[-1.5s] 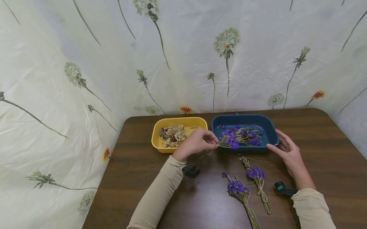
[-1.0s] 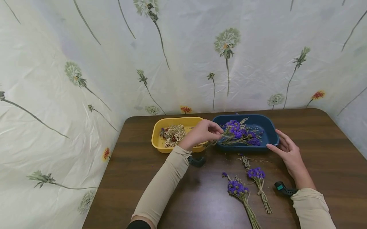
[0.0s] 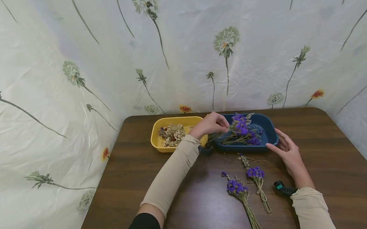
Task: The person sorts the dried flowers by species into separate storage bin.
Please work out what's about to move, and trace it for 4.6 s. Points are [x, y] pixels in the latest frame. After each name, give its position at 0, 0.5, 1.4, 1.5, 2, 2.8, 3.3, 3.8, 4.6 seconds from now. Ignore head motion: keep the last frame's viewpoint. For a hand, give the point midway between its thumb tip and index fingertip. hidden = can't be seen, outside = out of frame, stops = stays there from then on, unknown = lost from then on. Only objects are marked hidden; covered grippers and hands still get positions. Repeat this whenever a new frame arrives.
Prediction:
purple dried flower bunch: [236, 128] [245, 132] [242, 136] stops
purple dried flower bunch: [240, 195] [240, 195] [240, 195] [240, 195] [240, 195] [240, 195] [243, 196] [241, 196] [218, 178]
left hand: [234, 130] [242, 133] [242, 138] [242, 137] [238, 131] [237, 160] [241, 191] [240, 193] [221, 177]

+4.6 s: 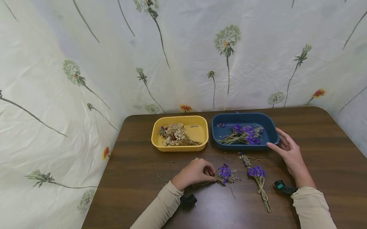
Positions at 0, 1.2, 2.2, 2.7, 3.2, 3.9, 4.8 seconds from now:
purple dried flower bunch: [218, 177] [217, 175] [222, 152] [227, 137] [230, 130] [239, 124] [239, 129]
left hand: [222, 176] [217, 174] [220, 154] [225, 140] [231, 132] [240, 126] [241, 130]

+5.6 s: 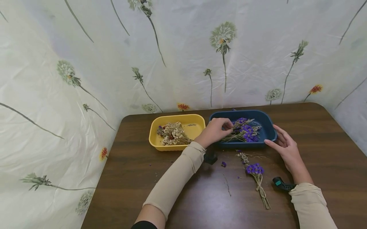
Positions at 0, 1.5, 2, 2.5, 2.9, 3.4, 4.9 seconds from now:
purple dried flower bunch with twine bow: [257, 178] [257, 179] [247, 179] [243, 181] [244, 181] [244, 181] [239, 134]
left hand: [238, 129] [257, 185] [247, 183] [241, 179] [243, 179] [242, 177] [237, 136]

